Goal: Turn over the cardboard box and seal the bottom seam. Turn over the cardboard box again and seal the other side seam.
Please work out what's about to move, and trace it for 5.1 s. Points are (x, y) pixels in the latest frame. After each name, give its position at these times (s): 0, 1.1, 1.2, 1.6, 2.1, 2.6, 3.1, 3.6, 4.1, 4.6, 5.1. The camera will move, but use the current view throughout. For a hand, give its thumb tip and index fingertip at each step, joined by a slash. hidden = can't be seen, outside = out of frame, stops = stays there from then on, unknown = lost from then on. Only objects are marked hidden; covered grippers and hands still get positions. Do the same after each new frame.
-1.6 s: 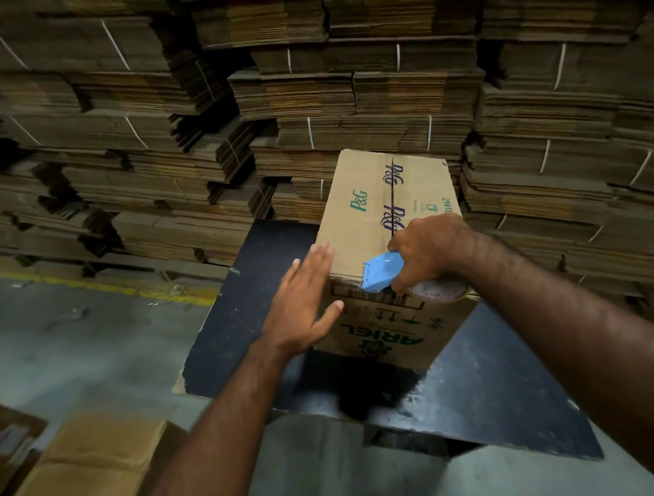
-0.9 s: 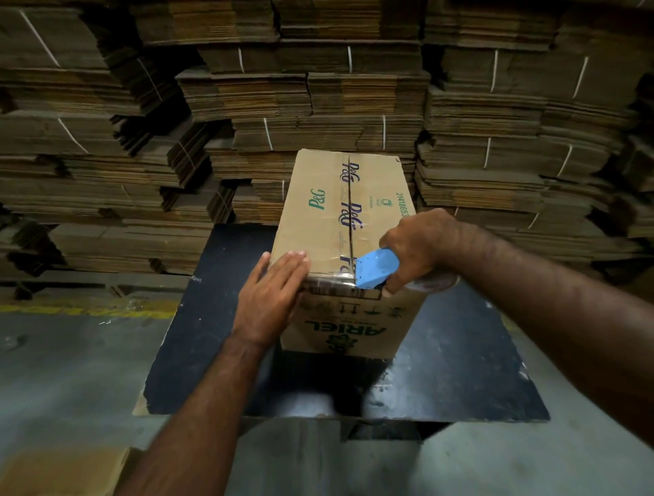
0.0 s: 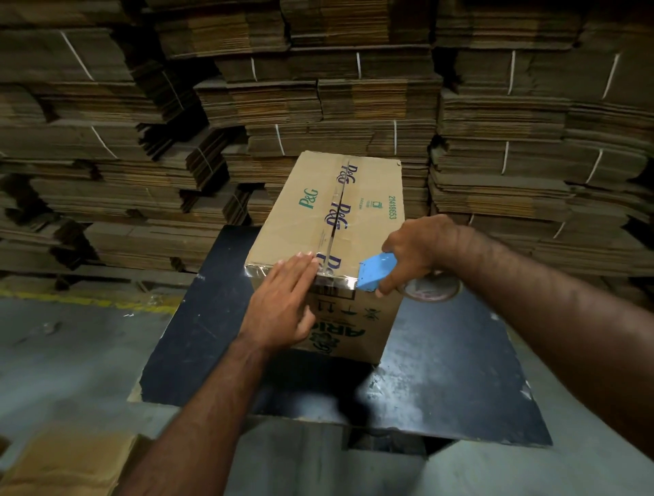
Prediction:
blue tape dispenser: (399, 273) (435, 283) (437, 283) (444, 297) (454, 304) (456, 333) (443, 363) (452, 366) stops
left hand: (310, 310)/(315, 259) (379, 323)/(386, 270) (372, 323)/(383, 270) (379, 319)/(382, 270) (400, 321)/(416, 275) (394, 322)/(414, 276) (397, 322)/(415, 274) (395, 309)/(401, 258) (389, 299)/(397, 259) (295, 241)/(299, 226) (234, 267)/(248, 288)
right hand: (371, 295)/(390, 261) (418, 305)/(428, 267) (419, 301)/(429, 269) (431, 315)/(439, 283) (442, 321)/(455, 294) (441, 342)/(452, 322) (436, 383)/(453, 352) (417, 307)/(434, 268) (390, 332)/(412, 281) (335, 268)/(346, 239) (249, 255)/(263, 246)

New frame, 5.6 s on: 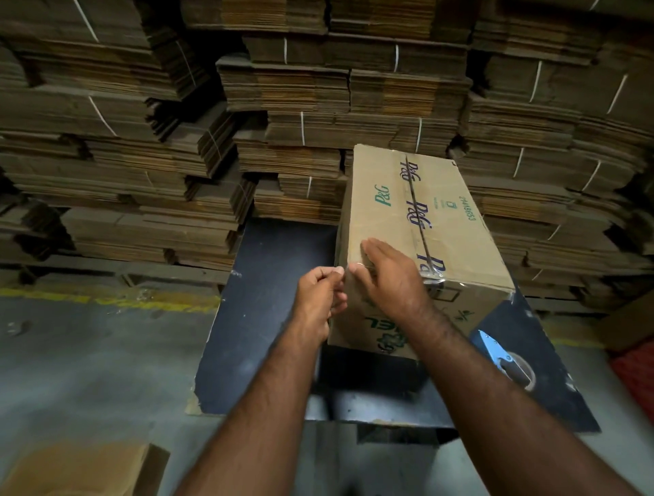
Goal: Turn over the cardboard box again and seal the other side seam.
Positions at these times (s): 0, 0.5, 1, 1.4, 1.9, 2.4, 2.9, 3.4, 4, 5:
left hand: (341, 271)/(345, 276) (340, 253)/(323, 256) (346, 229)/(358, 227) (367, 269)/(370, 240) (374, 273)/(373, 243) (399, 275)/(394, 244) (414, 287)/(433, 256) (438, 285)/(447, 256) (480, 282)/(467, 255) (496, 276)/(515, 270)
right hand: (354, 265)/(363, 253) (353, 264)/(364, 235) (357, 272)/(363, 243) (375, 279)/(378, 244) (405, 282)/(410, 252) (439, 288)/(440, 256) (445, 291)/(448, 259) (468, 289)/(464, 264) (506, 287)/(489, 266) (460, 335)/(512, 304)

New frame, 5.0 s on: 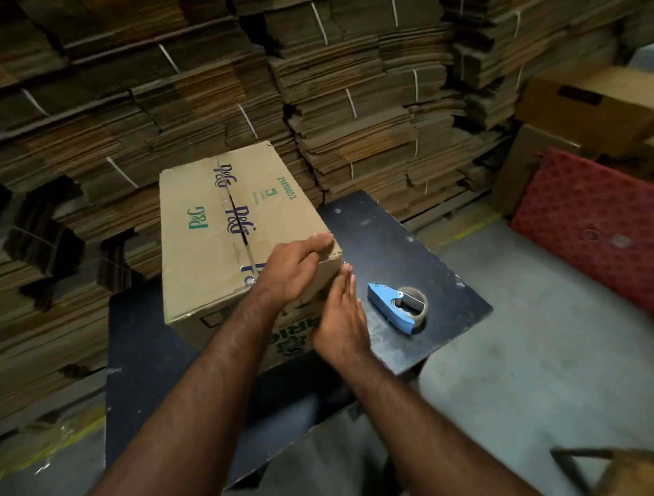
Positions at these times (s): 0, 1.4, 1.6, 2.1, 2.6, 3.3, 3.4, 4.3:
P&G Ariel cardboard box: (245, 256) (245, 256) (245, 256) (245, 256) (258, 269) (205, 307) (202, 299) (167, 284)
left hand: (312, 254)/(330, 236) (309, 244)/(329, 232) (312, 244)/(332, 230) (252, 228)/(222, 202) (213, 257)/(175, 262) (194, 223)/(136, 224) (201, 217)/(155, 217) (144, 311)/(117, 311)
right hand: (320, 320)/(349, 265) (298, 294)/(334, 245) (317, 288)/(335, 253) (301, 221)/(306, 199) (279, 219)/(299, 205) (252, 265)/(280, 252) (239, 282)/(270, 272) (131, 229)/(139, 204)

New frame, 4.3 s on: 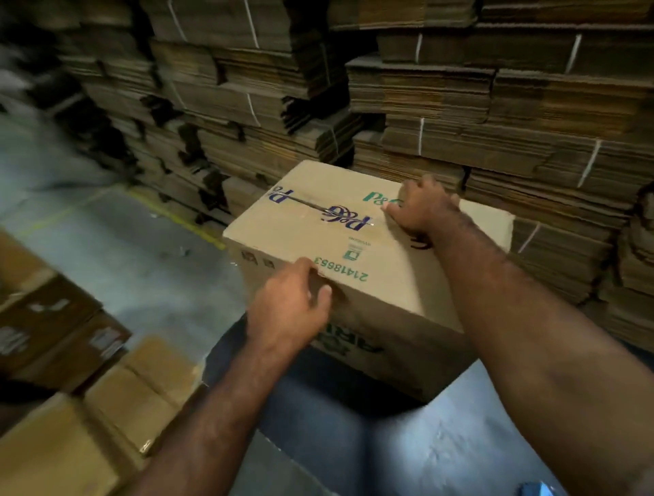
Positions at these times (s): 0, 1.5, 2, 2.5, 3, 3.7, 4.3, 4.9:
P&G Ariel cardboard box: (363, 271) (390, 391) (441, 352) stops
blue tape dispenser: (535, 490) (535, 490) (535, 490) (535, 490) outside outside (489, 393) (430, 350)
left hand: (328, 288)/(316, 267) (324, 461)/(339, 364) (396, 378)/(397, 319) (456, 395)/(453, 343) (462, 430)/(471, 372) (473, 451)/(473, 394) (444, 325)/(443, 384) (390, 313)/(388, 317)
right hand: (384, 204)/(409, 186) (418, 474)/(455, 428) (486, 409)/(515, 370) outside outside outside outside/(500, 431) (354, 438)/(418, 359)

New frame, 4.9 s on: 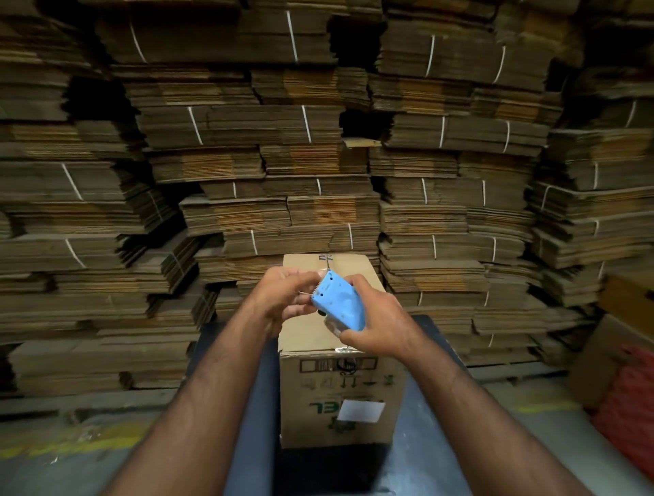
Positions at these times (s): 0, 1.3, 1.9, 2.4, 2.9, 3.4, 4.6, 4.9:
blue tape dispenser: (340, 303) (384, 327) (352, 330) (346, 331) (341, 333) (339, 332) (337, 324) (353, 328)
left hand: (327, 275)/(324, 282) (284, 325)/(285, 334) (274, 339)/(273, 347) (274, 345)/(277, 353) (275, 349)/(255, 329) (297, 380)/(274, 335) (289, 373)/(291, 337) (290, 371)/(290, 336)
right hand: (336, 330)/(342, 286) (353, 340)/(344, 310) (326, 347)/(325, 317) (323, 354)/(323, 323) (320, 355)/(321, 326) (321, 353)/(321, 323) (322, 346)/(324, 318) (337, 349)/(339, 318)

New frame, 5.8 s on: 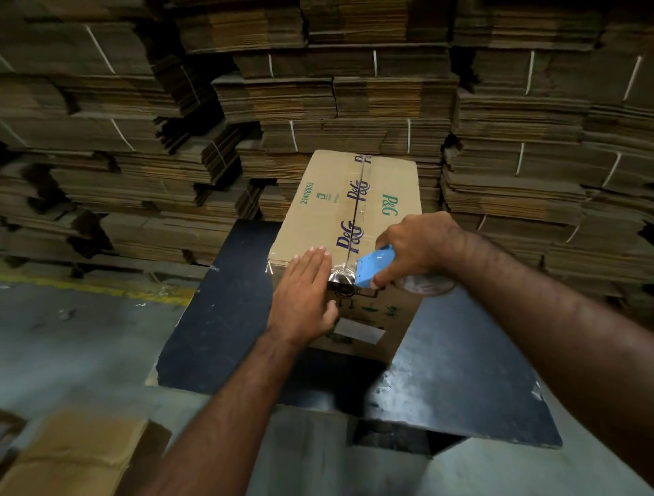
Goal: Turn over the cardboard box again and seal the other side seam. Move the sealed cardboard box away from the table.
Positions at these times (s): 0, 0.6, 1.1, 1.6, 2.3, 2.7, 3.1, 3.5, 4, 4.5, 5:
blue tape dispenser: (393, 269) (437, 276) (466, 279) (476, 285) (488, 301) (482, 333) (455, 352) (448, 363) (466, 381) hidden hidden
left hand: (331, 303)/(327, 253) (345, 301)/(351, 258) (359, 306)/(368, 262) (391, 316)/(401, 267) (426, 310)/(427, 264) (422, 324)/(433, 280) (423, 320)/(438, 276) (424, 316)/(440, 271) (331, 258)/(326, 242) (257, 263)/(279, 281) (260, 254)/(265, 264)
right hand: (367, 284)/(375, 246) (405, 291)/(406, 254) (436, 293)/(432, 259) (444, 295)/(441, 255) (458, 309)/(457, 273) (457, 335)/(459, 308) (453, 370)/(463, 349) (440, 386)/(448, 352) (431, 240)/(426, 229) (264, 243)/(271, 234) (264, 258)/(274, 237)

